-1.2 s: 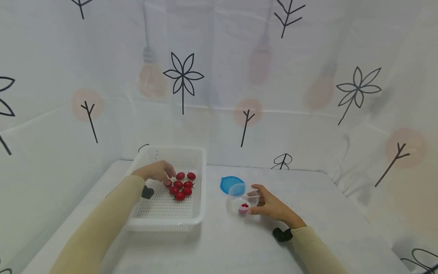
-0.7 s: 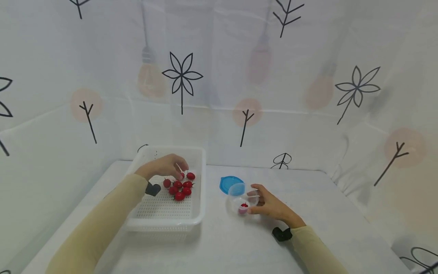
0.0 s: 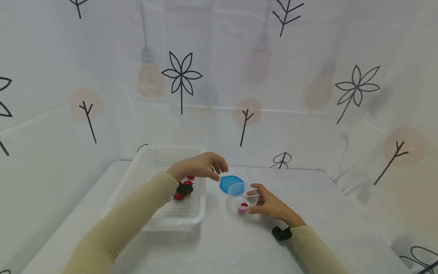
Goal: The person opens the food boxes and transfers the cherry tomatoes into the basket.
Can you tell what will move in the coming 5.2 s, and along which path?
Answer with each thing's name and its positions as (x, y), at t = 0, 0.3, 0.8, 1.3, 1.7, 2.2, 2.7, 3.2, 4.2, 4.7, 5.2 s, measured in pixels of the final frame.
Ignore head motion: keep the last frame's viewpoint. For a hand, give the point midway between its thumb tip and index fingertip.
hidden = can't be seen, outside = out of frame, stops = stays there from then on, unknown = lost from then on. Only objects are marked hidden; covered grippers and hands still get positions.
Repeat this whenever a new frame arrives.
red cherry tomato: (243, 207) (243, 207) (243, 207) (243, 207) (245, 205) (246, 205) (246, 205) (245, 203) (244, 200) (243, 197) (242, 192)
left hand: (230, 178) (242, 184) (249, 199) (250, 209) (252, 205) (255, 203) (253, 205) (251, 206) (252, 203) (253, 200) (251, 195)

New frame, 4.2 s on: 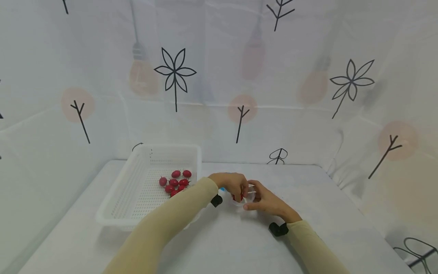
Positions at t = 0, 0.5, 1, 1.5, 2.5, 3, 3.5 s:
red cherry tomato: (240, 197) (240, 194) (238, 189) (221, 184) (182, 175) (181, 174) hidden
left hand: (248, 200) (249, 197) (247, 192) (230, 188) (190, 178) (189, 177) unknown

